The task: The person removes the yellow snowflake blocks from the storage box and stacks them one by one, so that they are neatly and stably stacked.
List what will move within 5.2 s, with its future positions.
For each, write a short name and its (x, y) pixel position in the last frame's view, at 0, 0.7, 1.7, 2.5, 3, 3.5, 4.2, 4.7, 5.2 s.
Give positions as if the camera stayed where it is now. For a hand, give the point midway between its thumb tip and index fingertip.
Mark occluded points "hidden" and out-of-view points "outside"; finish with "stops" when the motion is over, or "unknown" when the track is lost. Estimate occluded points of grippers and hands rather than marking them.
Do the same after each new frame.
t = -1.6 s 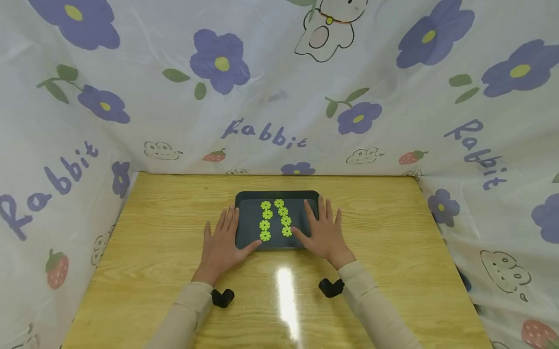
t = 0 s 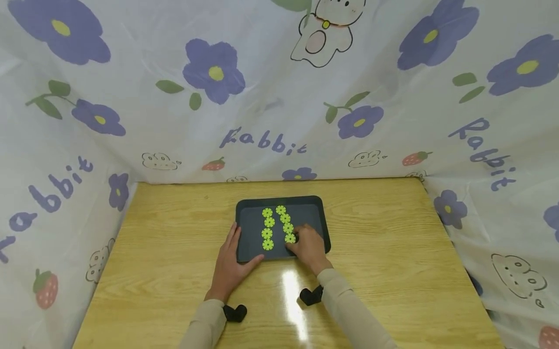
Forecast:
yellow snowflake block: (290, 238) (290, 237) (290, 242) (340, 216) (344, 238) stops
right hand: (281, 237) (280, 237) (282, 244) (329, 218) (336, 239) (333, 236) (318, 211) (282, 222) (276, 227)

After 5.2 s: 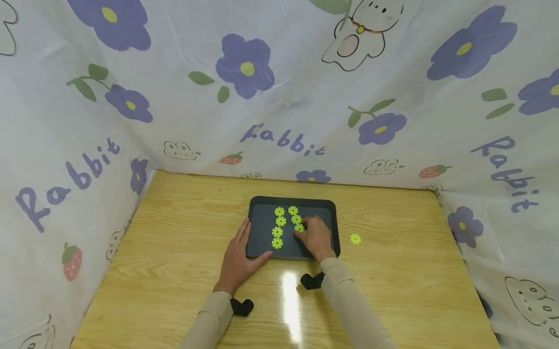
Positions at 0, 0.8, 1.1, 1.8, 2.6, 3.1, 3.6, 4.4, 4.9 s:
yellow snowflake block: (299, 228) (300, 228) (300, 230) (301, 233) (344, 218) (360, 234) (356, 237) stops
right hand: (289, 227) (289, 227) (289, 228) (291, 232) (334, 218) (350, 233) (346, 235) stops

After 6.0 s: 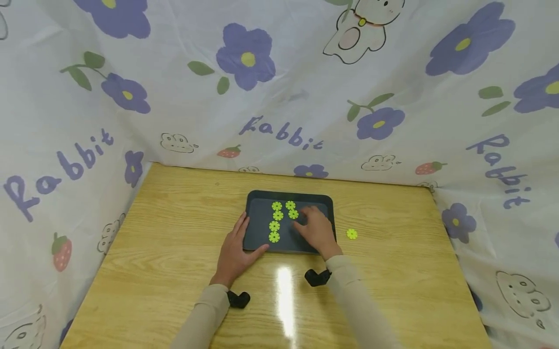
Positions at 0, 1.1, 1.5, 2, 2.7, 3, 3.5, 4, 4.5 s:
yellow snowflake block: (274, 237) (272, 237) (275, 236) (276, 236) (278, 236) (279, 236) (279, 238) (287, 235) (308, 226)
right hand: (287, 217) (264, 237) (266, 236) (267, 235) (268, 235) (269, 236) (269, 237) (277, 235) (299, 226)

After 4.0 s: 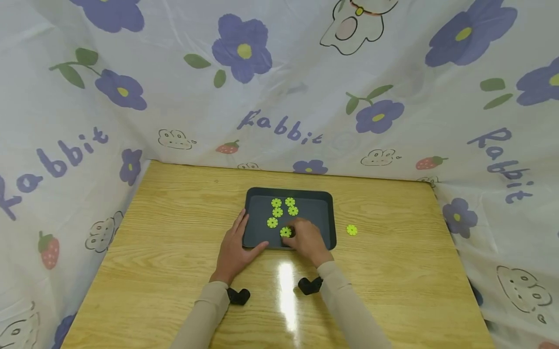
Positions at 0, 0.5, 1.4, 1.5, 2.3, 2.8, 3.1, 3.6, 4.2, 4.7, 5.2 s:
yellow snowflake block: (286, 232) (307, 222) (357, 228) (356, 229) (351, 229) stops
right hand: (276, 232) (298, 222) (347, 228) (346, 228) (342, 229) (341, 229) (342, 226) (350, 207) (313, 198) (285, 214) (283, 212)

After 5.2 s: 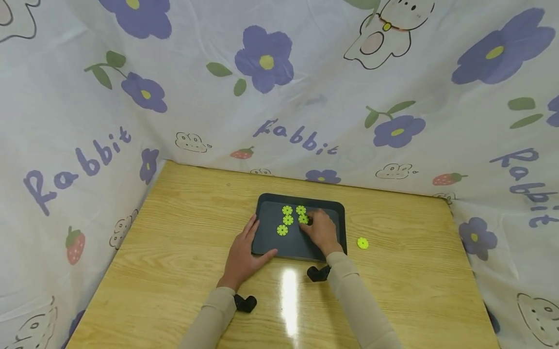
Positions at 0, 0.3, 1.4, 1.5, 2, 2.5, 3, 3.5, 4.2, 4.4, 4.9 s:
yellow snowflake block: (303, 219) (304, 220) (307, 228) (308, 229) (313, 230) (339, 222) (371, 234) (367, 240) stops
right hand: (294, 219) (294, 220) (299, 228) (299, 228) (304, 230) (329, 222) (360, 233) (356, 240) stops

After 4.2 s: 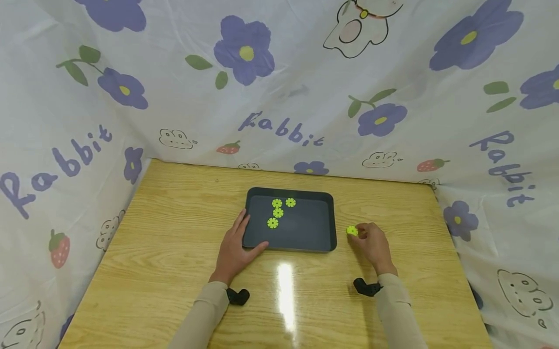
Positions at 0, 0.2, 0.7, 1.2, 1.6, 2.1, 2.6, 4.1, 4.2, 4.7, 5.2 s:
right hand: (344, 231) (343, 231) (342, 228) (340, 230) (340, 230) (342, 222) (313, 204) (263, 224) (263, 224) (265, 226) (267, 226)

